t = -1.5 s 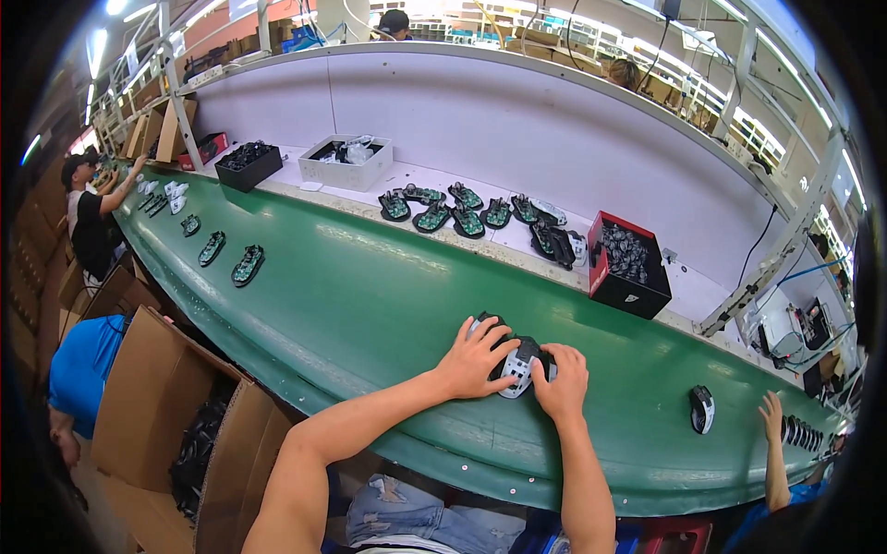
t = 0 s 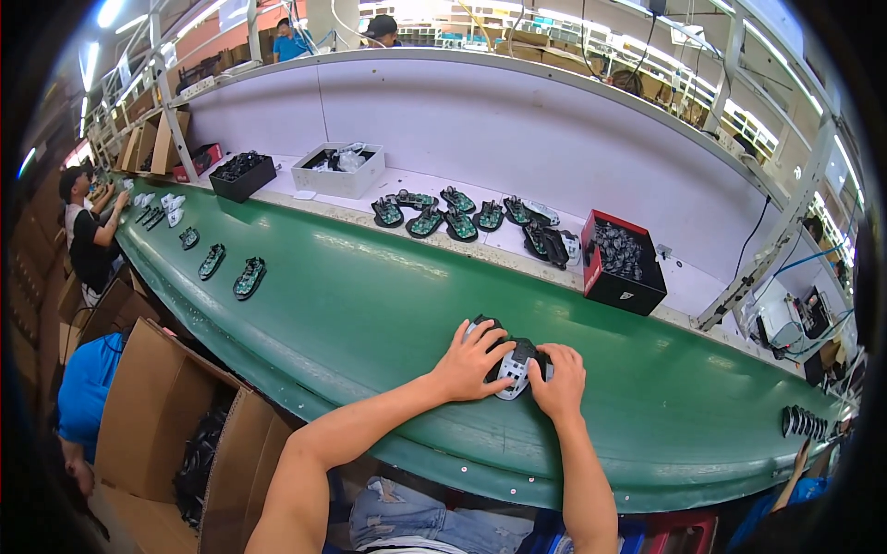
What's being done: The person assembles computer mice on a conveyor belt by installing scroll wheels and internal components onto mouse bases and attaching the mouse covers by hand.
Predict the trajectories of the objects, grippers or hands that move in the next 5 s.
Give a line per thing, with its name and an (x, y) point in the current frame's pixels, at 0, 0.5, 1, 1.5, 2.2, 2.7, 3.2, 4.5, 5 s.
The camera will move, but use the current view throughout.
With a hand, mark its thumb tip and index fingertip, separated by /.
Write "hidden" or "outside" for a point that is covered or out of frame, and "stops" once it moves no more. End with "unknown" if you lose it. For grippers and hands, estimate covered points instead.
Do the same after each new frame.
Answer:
left hand: (507, 382)/(510, 345) (508, 382)/(512, 345) (510, 382)/(512, 345) (512, 380)/(514, 342) (504, 372)/(505, 334) (487, 332)/(481, 303) (487, 338)/(482, 308) stops
right hand: (533, 364)/(541, 350) (532, 365)/(541, 352) (535, 365)/(543, 351) (540, 363)/(546, 349) (538, 358)/(547, 341) (563, 341)/(562, 335) (549, 351)/(553, 340) stops

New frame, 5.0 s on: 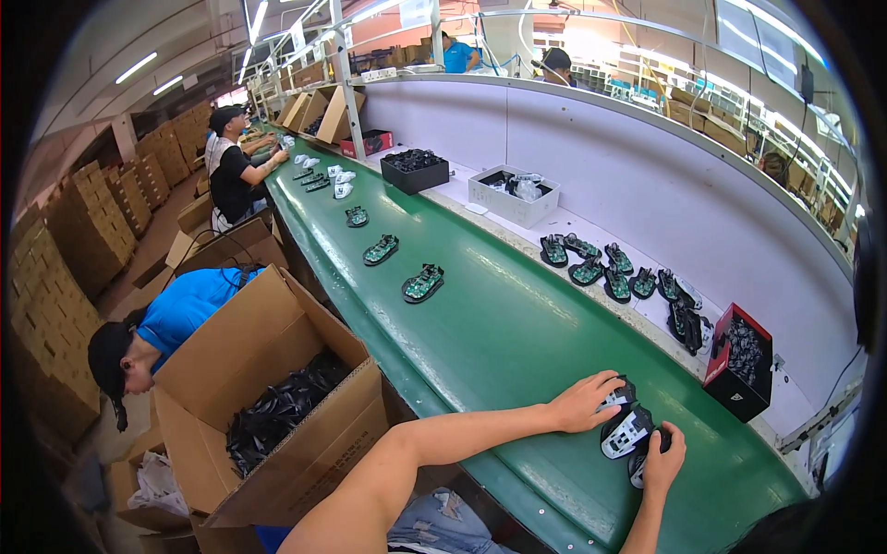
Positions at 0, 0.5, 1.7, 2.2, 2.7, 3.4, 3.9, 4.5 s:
silver and black mouse cover: (649, 457) hidden hidden (647, 457) (649, 456) (651, 454) (678, 450) (689, 468)
mouse base with green circuit board: (423, 283) (423, 283) (423, 283) (423, 283) (423, 283) (582, 356) (577, 374) (561, 387)

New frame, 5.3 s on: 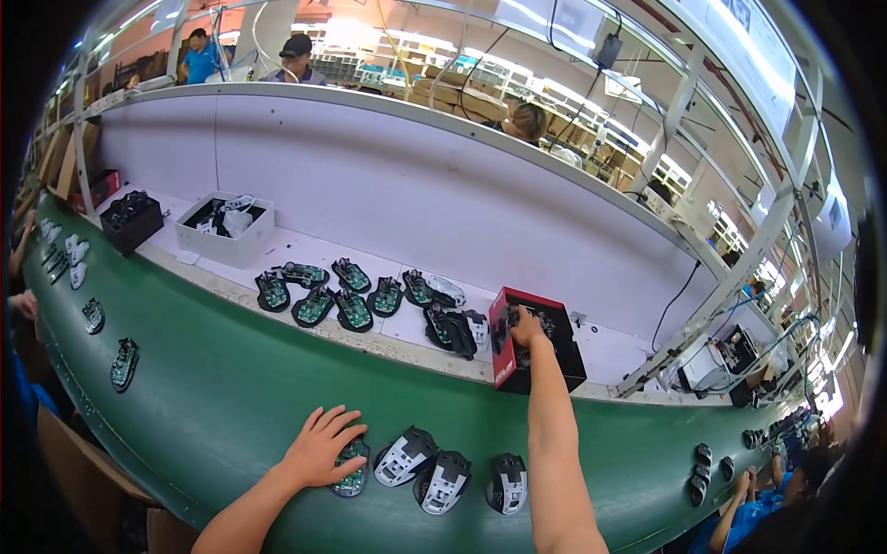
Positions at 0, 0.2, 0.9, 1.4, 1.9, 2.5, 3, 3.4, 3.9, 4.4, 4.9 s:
mouse base with green circuit board: (351, 467) (353, 469) (351, 515) stops
handful of black scroll wheels: (511, 319) (513, 324) (452, 382) (352, 438) (343, 432) (253, 387) (192, 370) (225, 372) (324, 429) (329, 435) (336, 436)
black scroll wheel: hidden hidden hidden (402, 380) (385, 399) (365, 421) hidden hidden hidden (410, 481) (400, 447)
black scroll wheel: hidden hidden hidden (254, 484) hidden hidden hidden hidden (355, 541) outside outside
left hand: (363, 463)/(362, 430) (366, 464)/(366, 431) (372, 433)/(384, 416) (330, 391)/(362, 403) (344, 407)/(354, 412) (238, 363)/(253, 364) (174, 349)/(181, 348) (212, 348)/(224, 348) (326, 406)/(333, 413) (337, 415)/(343, 422) (345, 418)/(351, 423)
right hand: (505, 329)/(511, 307) (506, 331)/(511, 315) (443, 368)/(447, 358) (343, 458)/(344, 424) (440, 358)/(443, 334) (359, 418)/(361, 408) (233, 497)/(224, 480) (250, 508)/(241, 490) (380, 511)/(377, 498) (410, 489)/(415, 475) (403, 449)/(408, 433)

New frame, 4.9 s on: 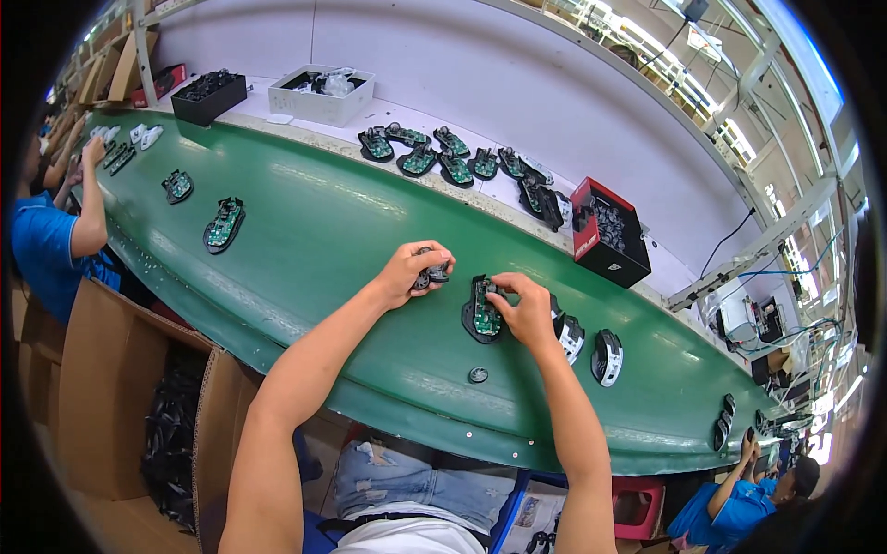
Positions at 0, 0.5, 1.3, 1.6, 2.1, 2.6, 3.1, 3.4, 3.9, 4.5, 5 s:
silver and black mouse cover: (553, 310) (553, 310) (545, 316) (553, 310) (501, 319) (502, 310) (508, 308) (509, 305) (514, 325) (518, 323) (529, 320)
mouse base with green circuit board: (484, 310) (484, 310) (484, 310) (484, 310) (484, 310) (487, 321) (497, 319) (498, 313) (502, 334) (508, 333) (521, 325)
left hand: (447, 253)/(448, 260) (451, 257)/(452, 266) (454, 260)/(455, 268) (456, 259)/(456, 267) (464, 262)/(464, 272) (464, 260)/(465, 271) (467, 265)/(466, 274) (463, 257)/(464, 267) (467, 260)/(465, 269) (459, 260)/(459, 270) (451, 254)/(451, 264)
right hand: (490, 295)/(497, 279) (497, 294)/(501, 277) (526, 340)/(563, 290) (547, 323)/(572, 277) (523, 322)/(524, 282) (506, 319)/(530, 282) (510, 311)/(523, 281) (512, 310)/(515, 280) (529, 315)/(523, 290) (520, 308)/(520, 287) (523, 323)/(522, 299)

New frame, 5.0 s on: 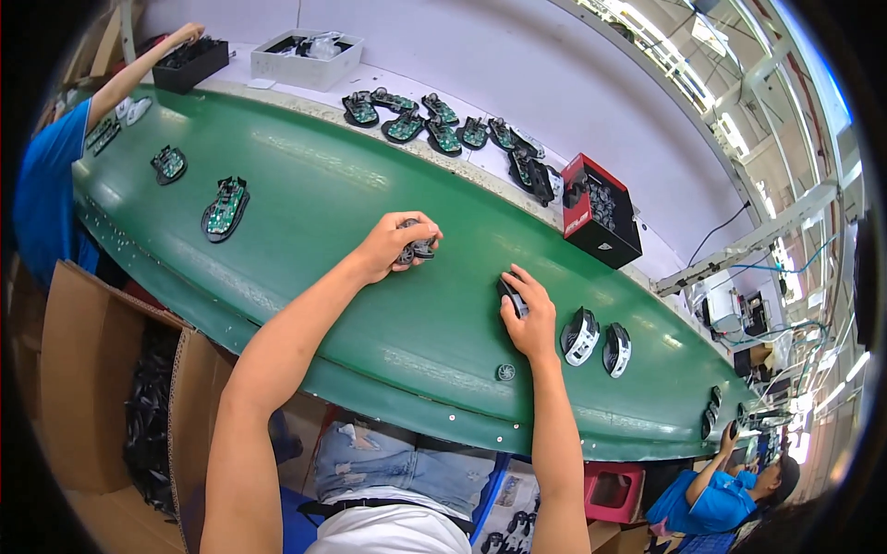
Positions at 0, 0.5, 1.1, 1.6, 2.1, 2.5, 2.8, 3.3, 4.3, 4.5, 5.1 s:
silver and black mouse cover: (514, 299) (550, 326) stops
silver and black mouse cover: (579, 337) (579, 337) (579, 337) (579, 337) (585, 340) (601, 350) stops
mouse base with green circuit board: (506, 305) (540, 331) stops
mouse base with green circuit board: (224, 209) (224, 209) (224, 209) (224, 209) (224, 209) (224, 209) (224, 209) (224, 209) (224, 209) (224, 209) (472, 316)
handful of black scroll wheels: (416, 247) (408, 249) (417, 254) (412, 256) (417, 236) (432, 229) (299, 143) (232, 177) (430, 245) (435, 250) (455, 270)
black scroll wheel: (504, 371) (504, 371) (504, 371) (504, 371) (504, 371) (536, 383) (524, 359) (519, 356) (495, 288) (485, 297) (483, 287)
left hand: (435, 228)/(435, 238) (427, 229)/(426, 239) (433, 237)/(431, 245) (428, 234)/(426, 241) (434, 244)/(428, 239) (438, 232)/(431, 226) (297, 146)/(288, 148) (243, 168)/(241, 173) (450, 240)/(444, 243) (455, 245)/(449, 248) (471, 270)/(463, 264)
right hand: (507, 301)/(507, 276) (546, 299)/(563, 282) (555, 266)/(556, 255) (530, 268)/(538, 253) (577, 340)/(584, 323) (525, 376)/(528, 364) (513, 346)/(516, 333) (502, 341)/(504, 332) (486, 294)/(498, 275) (483, 302)/(492, 287) (494, 285)/(497, 266)

